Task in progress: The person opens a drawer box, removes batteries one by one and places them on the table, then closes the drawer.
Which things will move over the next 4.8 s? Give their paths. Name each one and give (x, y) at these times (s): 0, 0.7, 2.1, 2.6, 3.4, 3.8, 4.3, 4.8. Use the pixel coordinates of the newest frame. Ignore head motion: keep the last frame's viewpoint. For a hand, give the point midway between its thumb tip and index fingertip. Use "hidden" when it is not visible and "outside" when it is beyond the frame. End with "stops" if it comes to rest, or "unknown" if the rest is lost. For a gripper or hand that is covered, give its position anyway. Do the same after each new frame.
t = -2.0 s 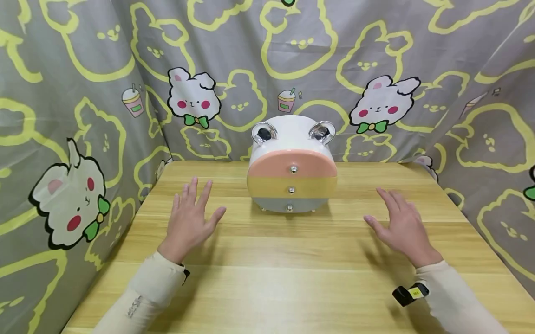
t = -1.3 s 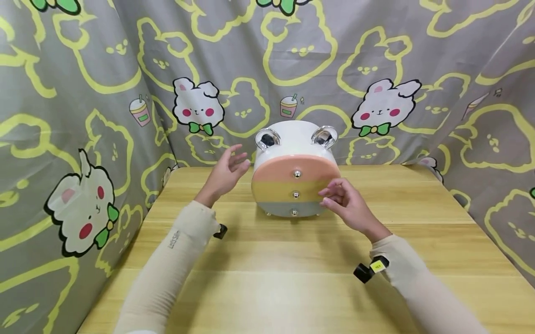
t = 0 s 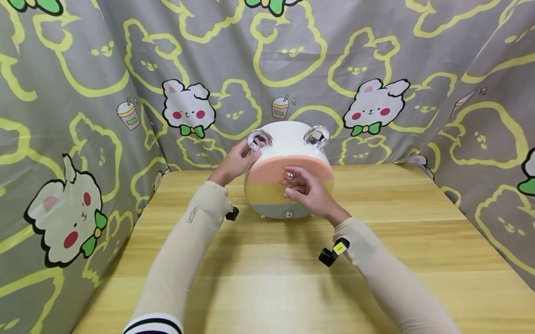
pink drawer with silver knob: (289, 171) (289, 171) (291, 182) (291, 187) (292, 192) stops
right hand: (286, 181) (284, 182) (287, 199) (287, 206) (289, 217) stops

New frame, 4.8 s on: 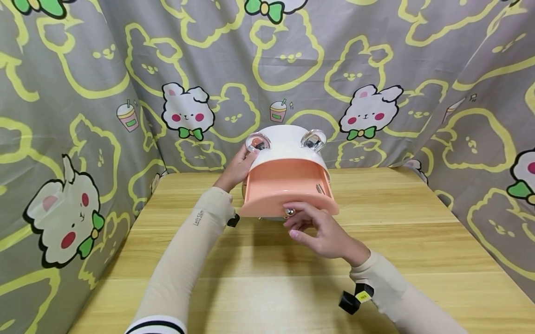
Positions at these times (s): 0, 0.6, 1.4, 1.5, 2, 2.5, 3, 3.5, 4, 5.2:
silver-gray battery: (319, 189) (319, 189) (319, 189) (319, 189) (316, 189) (314, 188) (312, 185) (311, 183) (312, 178) (320, 170)
right hand: (288, 222) (295, 220) (309, 177) (309, 180) (314, 188) (315, 192) (309, 191) (309, 190) (308, 186) (318, 173)

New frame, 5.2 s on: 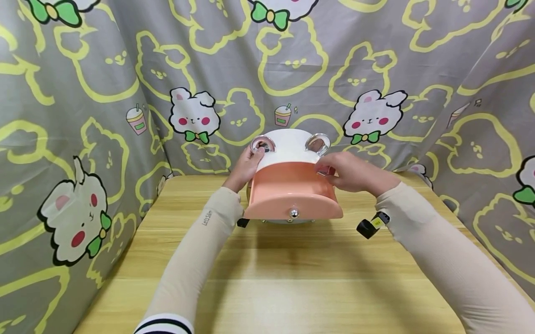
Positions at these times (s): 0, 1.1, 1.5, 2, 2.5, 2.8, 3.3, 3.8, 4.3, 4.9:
silver-gray battery: (324, 173) (338, 176) (339, 182) (340, 193) (341, 203) (343, 209) (345, 214) (344, 218) stops
right hand: (322, 176) (339, 178) (341, 185) (341, 196) (342, 205) (343, 211) (343, 217) (344, 221) stops

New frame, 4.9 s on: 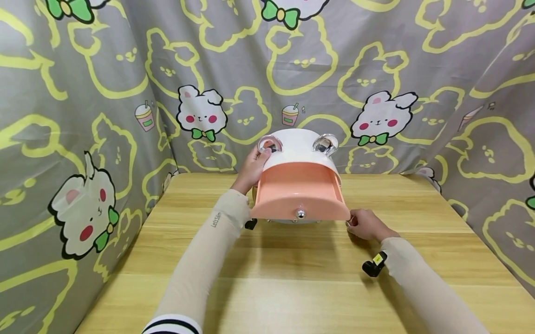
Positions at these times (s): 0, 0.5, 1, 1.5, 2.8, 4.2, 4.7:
right hand: (350, 227) (350, 228) (349, 226) (351, 225) (349, 200) (331, 179) (317, 187)

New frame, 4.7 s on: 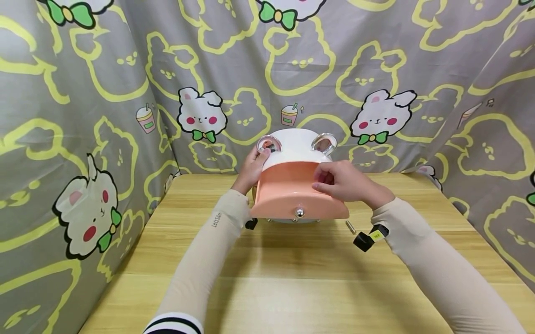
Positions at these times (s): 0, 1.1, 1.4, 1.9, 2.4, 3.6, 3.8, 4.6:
gold-green battery: hidden hidden hidden (301, 188) (301, 187) (303, 185) (303, 183) (308, 178)
right hand: (315, 186) (302, 198) (301, 199) (299, 198) (300, 196) (302, 189) (301, 188) (308, 182)

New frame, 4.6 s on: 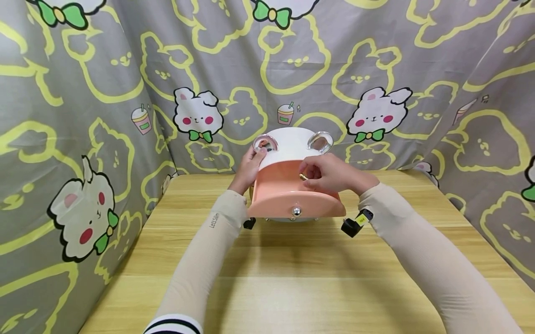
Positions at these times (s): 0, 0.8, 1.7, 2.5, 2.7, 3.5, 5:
gold-green battery: (303, 177) (315, 173) (324, 172) (334, 173) (336, 173) (340, 180) (347, 201)
right hand: (304, 181) (314, 176) (325, 176) (334, 177) (335, 178) (342, 183) (349, 204)

